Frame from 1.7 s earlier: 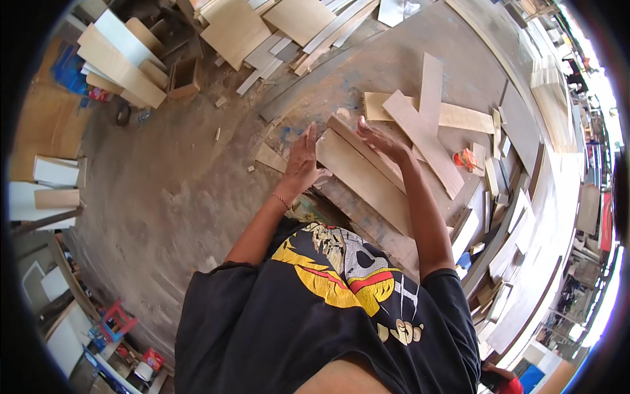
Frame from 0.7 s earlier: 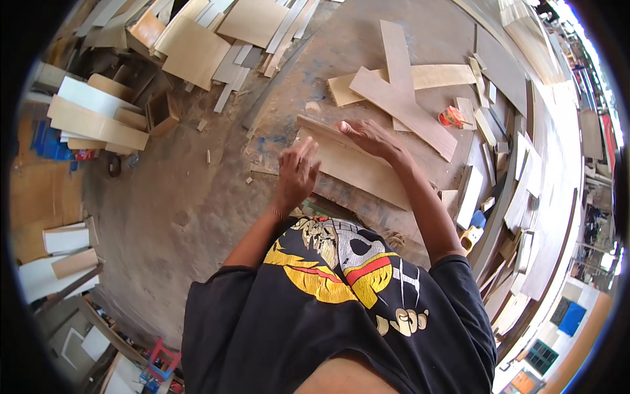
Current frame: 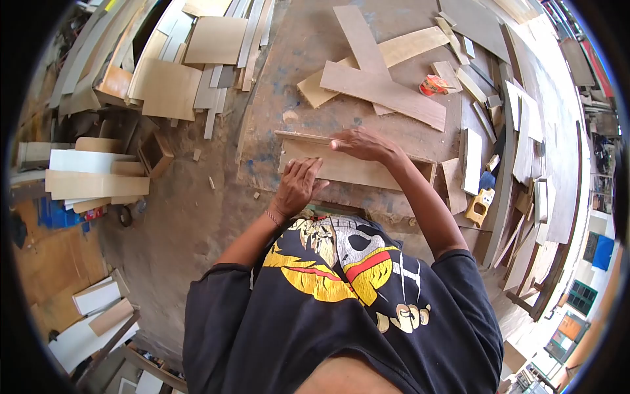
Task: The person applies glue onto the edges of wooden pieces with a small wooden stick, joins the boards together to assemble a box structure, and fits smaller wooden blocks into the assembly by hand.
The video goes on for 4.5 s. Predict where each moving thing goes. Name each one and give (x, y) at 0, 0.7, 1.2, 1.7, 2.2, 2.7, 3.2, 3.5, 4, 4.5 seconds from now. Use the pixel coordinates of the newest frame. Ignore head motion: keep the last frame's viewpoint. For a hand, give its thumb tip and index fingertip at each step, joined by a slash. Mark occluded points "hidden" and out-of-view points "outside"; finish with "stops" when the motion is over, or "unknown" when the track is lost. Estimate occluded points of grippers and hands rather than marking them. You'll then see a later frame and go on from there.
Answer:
small square plywood piece: hidden hidden hidden (525, 205) (525, 205) (525, 205) (525, 205) (526, 204) (522, 188) (501, 159)
long partly assembled plywood box: (354, 164) (358, 165) (373, 169) (375, 170) (370, 162) stops
left hand: (323, 183)/(322, 160) (326, 184)/(328, 166) (384, 148)/(387, 135) (432, 162)/(425, 163) (451, 167)/(451, 156) (493, 181)/(494, 170) (512, 203)/(512, 195) (516, 200)/(515, 191) (527, 194)/(526, 184) (511, 185)/(507, 160)
right hand: (328, 148)/(333, 141) (331, 135)/(345, 145) (442, 154)/(451, 151) (414, 194)/(431, 192) (446, 197)/(455, 193) (500, 191)/(504, 187) (522, 210)/(533, 219) (520, 206)/(528, 213) (522, 197)/(520, 194) (498, 170)/(491, 165)

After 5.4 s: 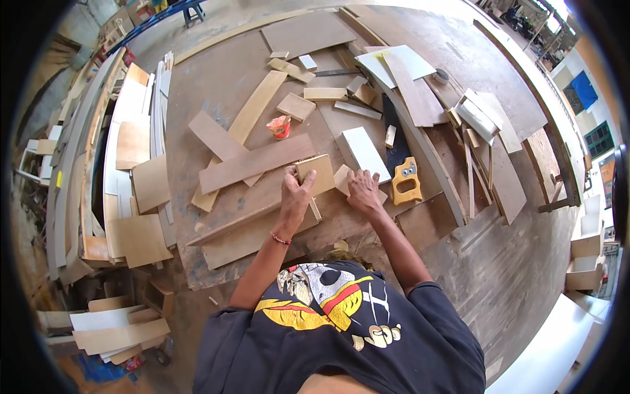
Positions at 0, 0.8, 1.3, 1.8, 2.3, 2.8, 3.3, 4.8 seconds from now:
small square plywood piece: (316, 174) (335, 161) (339, 162) (338, 158) (338, 164) (329, 163) stops
rectangular wooden sanding block: (352, 184) (372, 189) (374, 172) (368, 164) (359, 160) (350, 166) (356, 163) (353, 162)
left hand: (312, 171)/(308, 167) (334, 167)/(330, 161) (337, 167)/(334, 161) (332, 168)/(339, 153) (331, 174)/(340, 163) (325, 168)/(333, 157) (327, 172)/(335, 162) (328, 167)/(335, 163)
right hand: (353, 193)/(352, 177) (364, 168)/(361, 162) (387, 160)/(364, 157) (372, 161)/(384, 139) (366, 159)/(379, 138) (358, 165)/(373, 143) (361, 161)/(378, 141) (359, 159)/(376, 140)

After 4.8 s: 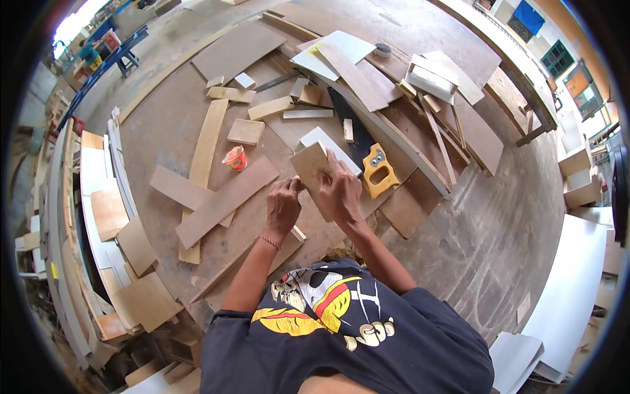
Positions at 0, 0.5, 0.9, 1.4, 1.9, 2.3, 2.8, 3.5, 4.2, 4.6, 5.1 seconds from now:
small square plywood piece: (296, 182) (299, 187) (297, 189) (296, 184) (289, 185) (300, 172) (306, 186) (288, 183) (281, 185) (288, 185) (284, 182)
rectangular wooden sanding block: (315, 177) (314, 182) (309, 183) (310, 180) (308, 190) (324, 181) (320, 182) (314, 176) (300, 185) (302, 181) (312, 181)
left hand: (293, 188)/(299, 182) (296, 192)/(299, 189) (295, 195)/(301, 189) (294, 190)/(300, 182) (288, 194)/(293, 184) (301, 185)/(299, 166) (305, 186)/(296, 166) (286, 188)/(280, 183) (280, 191)/(276, 181) stops
right hand: (320, 173)/(332, 147) (323, 178)/(330, 154) (318, 176)/(328, 151) (322, 173)/(330, 147) (319, 185)/(325, 159) (333, 165)/(339, 151) (328, 166)/(322, 156) (323, 171)/(329, 152) (315, 181)/(324, 151) (316, 171)/(325, 143) (324, 173)/(334, 147)

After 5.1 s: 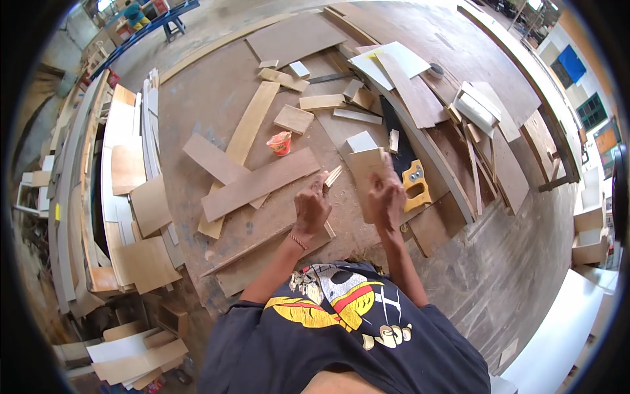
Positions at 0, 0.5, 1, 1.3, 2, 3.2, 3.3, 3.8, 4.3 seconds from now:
small square plywood piece: (332, 177) (331, 183) (306, 187) (290, 193) (288, 182) stops
rectangular wooden sanding block: (369, 182) (354, 181) (349, 183) stops
thin wooden glue stick: (282, 139) (282, 139) (282, 139) (282, 139) (282, 138) (286, 135) (288, 137) (299, 132) (267, 138)
left hand: (327, 186)/(327, 173) (323, 189)/(325, 177) (305, 190)/(296, 183) (285, 192)/(272, 183) (283, 158)/(257, 143) (285, 148)/(257, 126) (285, 148)/(255, 127) (282, 150)/(246, 139) (231, 183)/(211, 176)
right hand: (374, 177)/(388, 155) (358, 175)/(369, 148) (352, 176)/(352, 158) (334, 168)/(333, 150) (286, 136)/(284, 134) (288, 136)/(288, 133) (291, 135)/(290, 136) (315, 129)/(314, 132) (287, 150)/(284, 149)

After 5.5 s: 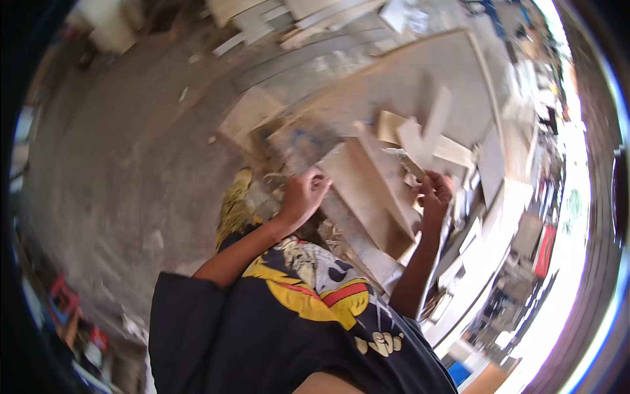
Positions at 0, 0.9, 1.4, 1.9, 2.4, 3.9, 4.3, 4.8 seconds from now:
small square plywood piece: (424, 206) (424, 206) (426, 205) (430, 212) (444, 232) (441, 246) (444, 251) (446, 247)
rectangular wooden sanding block: (409, 244) (409, 244) (409, 244) (409, 244) (447, 236) (455, 233) (460, 234) (454, 237)
thin wooden glue stick: (407, 162) (461, 189) (459, 189) (452, 184) stops
left hand: (330, 180)/(323, 180) (422, 204)/(432, 183) (417, 211)/(427, 190) (429, 213)/(426, 202) (442, 235)/(442, 227) (437, 250)/(443, 244) (441, 254)/(445, 247) (442, 250)/(447, 242)
right hand: (422, 175)/(420, 171) (470, 211)/(473, 203) (471, 209)/(473, 201) (452, 224)/(464, 219) (445, 255)/(462, 250) (451, 248)/(465, 246) (456, 244)/(467, 243) (446, 249)/(458, 246)

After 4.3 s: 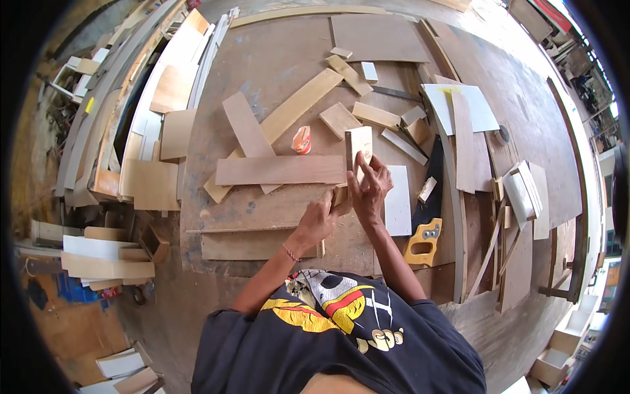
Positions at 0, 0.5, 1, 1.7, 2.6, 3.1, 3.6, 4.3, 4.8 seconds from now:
small square plywood piece: (341, 200) (336, 195) (334, 193) (337, 194) (331, 183) (305, 193) (241, 229) (185, 251) (190, 247)
rectangular wooden sanding block: (359, 153) (354, 166) (348, 165) (367, 161) (356, 173) (358, 189) (361, 196) stops
left hand: (338, 207)/(336, 194) (331, 204)/(329, 190) (329, 201)/(323, 182) (329, 204)/(325, 184) (329, 189)/(313, 162) (293, 191)/(276, 176) (230, 225)/(222, 210) (182, 255)/(181, 250) (191, 252)/(190, 246)
right hand: (348, 175)/(356, 157) (343, 194)/(347, 176) (338, 196)/(341, 177) (357, 184)/(365, 164) (351, 198)/(354, 178) (352, 198)/(359, 182) (248, 257)/(248, 221) (202, 271)/(207, 257) (210, 268)/(211, 253)

